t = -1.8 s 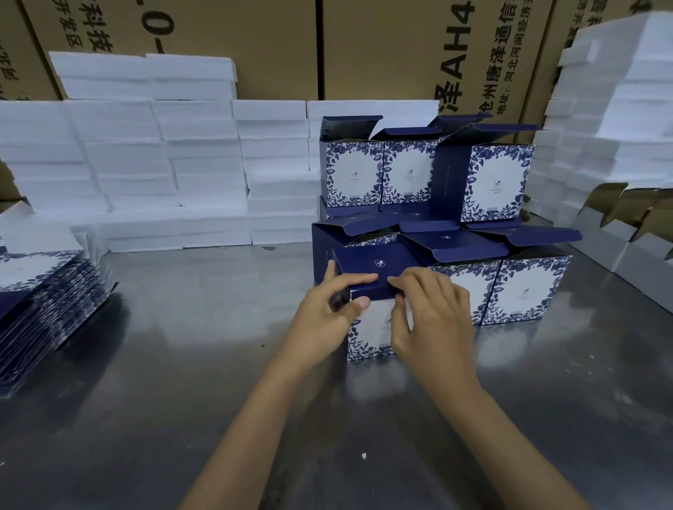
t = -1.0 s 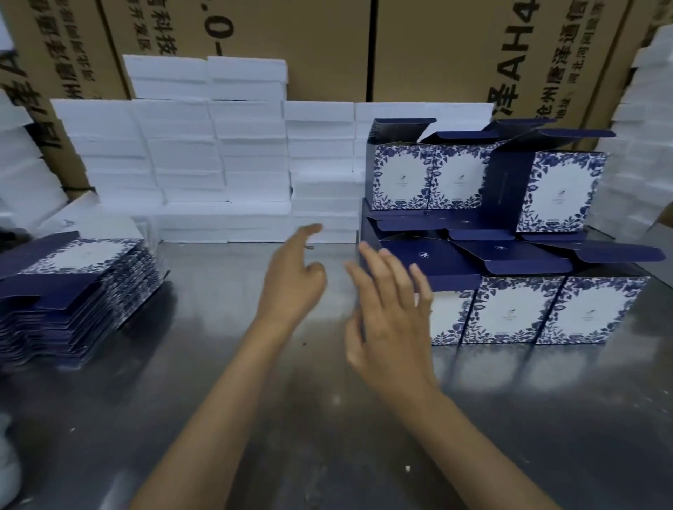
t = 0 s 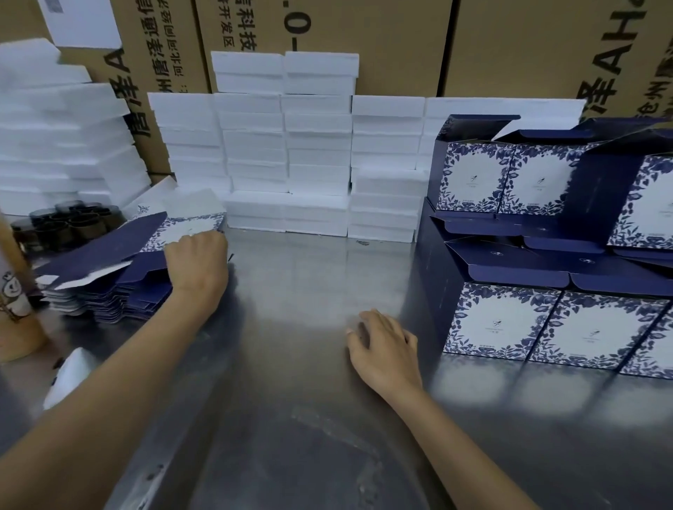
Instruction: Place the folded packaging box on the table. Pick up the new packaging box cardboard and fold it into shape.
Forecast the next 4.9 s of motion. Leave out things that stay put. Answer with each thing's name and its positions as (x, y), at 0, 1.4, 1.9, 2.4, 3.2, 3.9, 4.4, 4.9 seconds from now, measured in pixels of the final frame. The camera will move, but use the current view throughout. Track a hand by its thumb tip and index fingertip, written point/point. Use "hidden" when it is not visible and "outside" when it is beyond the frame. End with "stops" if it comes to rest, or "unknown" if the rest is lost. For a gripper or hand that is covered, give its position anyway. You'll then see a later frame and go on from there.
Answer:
navy and white floral packaging box: (147, 242) (358, 258) (368, 260) (354, 276) (367, 288) (366, 314) (366, 302) (369, 304)
bunch of flat navy floral box blanks: (142, 258) (207, 283) stops
left hand: (196, 260)/(205, 260) (276, 255)/(272, 249) unknown
right hand: (353, 329)/(359, 311) (425, 271)/(422, 243) (431, 264)/(425, 248) (406, 278)/(382, 283) (412, 297)/(400, 293) (426, 288)/(406, 292) (429, 295)/(411, 294) (422, 313)/(411, 297)

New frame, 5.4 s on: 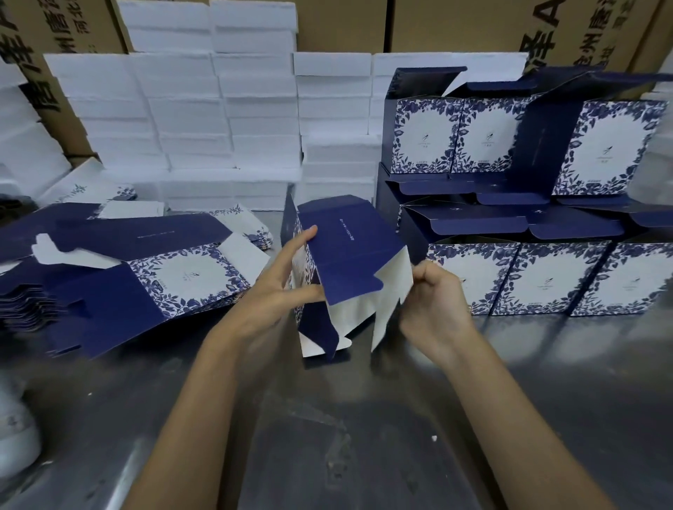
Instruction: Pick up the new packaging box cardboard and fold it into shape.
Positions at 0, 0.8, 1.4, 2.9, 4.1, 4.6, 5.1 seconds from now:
navy and white floral packaging box: (345, 268) (332, 270) (331, 270) (348, 270) (332, 250) (326, 260) (331, 266)
left hand: (331, 291)/(322, 229) (326, 274)/(303, 235) (318, 278)/(302, 236) (345, 268)/(343, 256) (320, 297)/(323, 305) (266, 242)/(268, 251) (324, 265)/(325, 245)
right hand: (398, 278)/(393, 278) (351, 288)/(364, 264) (359, 298)/(389, 312) (363, 269)/(360, 254) (361, 260)/(356, 230) (343, 274)/(340, 244) (353, 290)/(345, 249)

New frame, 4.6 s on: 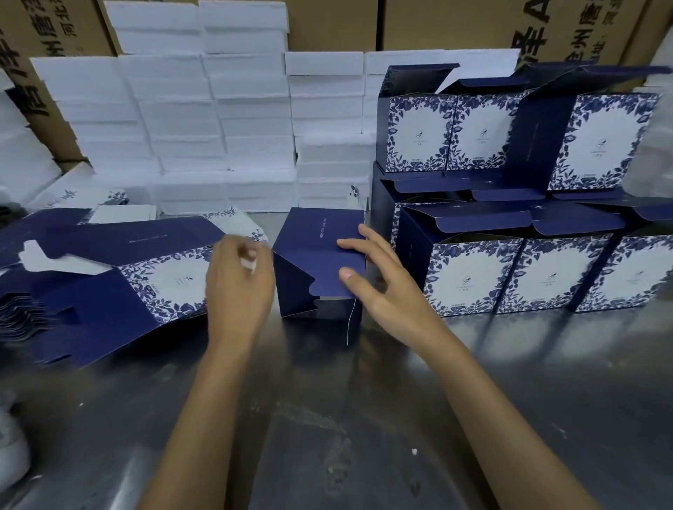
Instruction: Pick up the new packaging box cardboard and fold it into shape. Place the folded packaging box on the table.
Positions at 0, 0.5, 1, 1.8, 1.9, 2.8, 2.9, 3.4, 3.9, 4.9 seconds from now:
navy and white floral packaging box: (321, 261) (326, 266) (333, 269) (331, 263) (333, 260) (347, 263) (347, 263) (329, 232) (330, 274) (340, 281)
left hand: (259, 243)/(262, 252) (319, 265)/(320, 246) (325, 266)/(328, 252) (326, 294)/(323, 281) (330, 292)/(319, 266) (331, 297)/(310, 243) (329, 296)/(311, 243) (290, 233)/(280, 230) (265, 218)/(292, 232) (296, 227)/(287, 258)
right hand: (339, 274)/(335, 244) (350, 291)/(340, 249) (345, 269)/(342, 254) (380, 270)/(373, 227) (377, 295)/(370, 239) (354, 268)/(382, 248) (354, 267)/(382, 248) (366, 260)/(364, 241) (363, 239)/(361, 239) (370, 252)/(367, 232)

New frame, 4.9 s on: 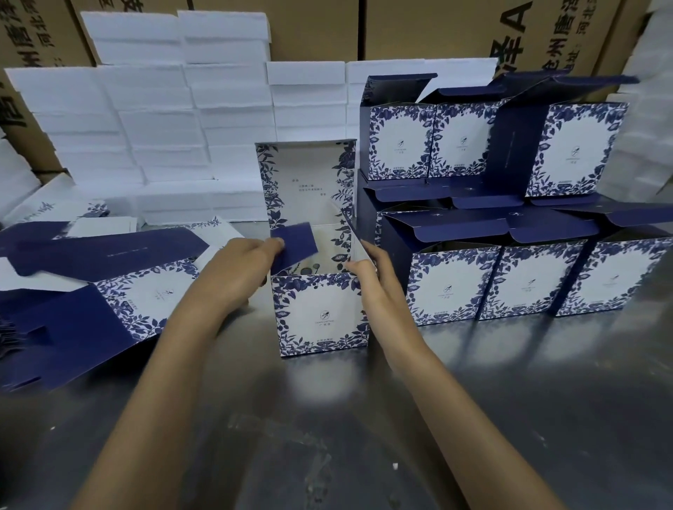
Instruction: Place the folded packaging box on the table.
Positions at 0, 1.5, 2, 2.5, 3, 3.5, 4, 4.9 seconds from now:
navy and white floral packaging box: (321, 292) (301, 309) (312, 311) (309, 317) (314, 318) (323, 319) (323, 323) (323, 313)
left hand: (276, 238)/(267, 271) (268, 241)/(262, 233) (278, 251)/(265, 223) (262, 246)/(274, 239) (272, 251)/(279, 247) (292, 241)/(301, 245) (269, 238)/(275, 253) (317, 307)/(315, 291)
right hand: (349, 263)/(347, 243) (326, 263)/(362, 293) (340, 255)/(377, 266) (353, 255)/(374, 268) (329, 226)/(320, 224) (310, 244)/(309, 251) (338, 241)/(353, 250) (327, 306)/(326, 289)

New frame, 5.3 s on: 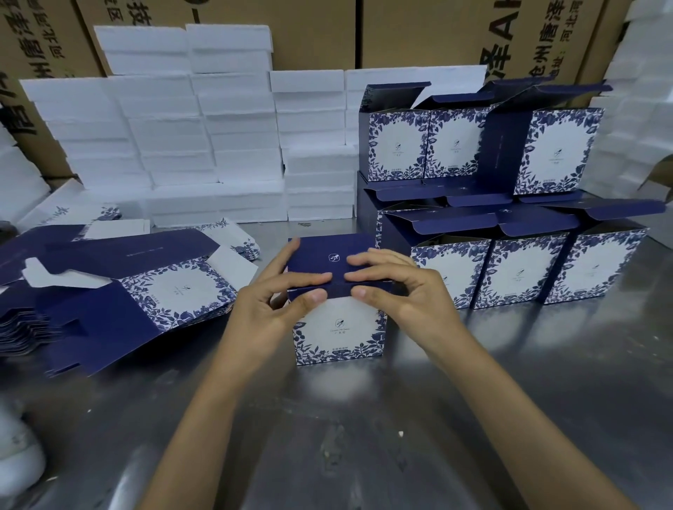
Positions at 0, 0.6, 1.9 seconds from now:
navy and white floral packaging box: (338, 301) (334, 243) (463, 147)
left hand: (321, 295)/(327, 275) (314, 236)/(324, 208) (457, 128)/(454, 86)
right hand: (353, 294)/(348, 276) (375, 230)/(361, 210) (492, 143)/(492, 95)

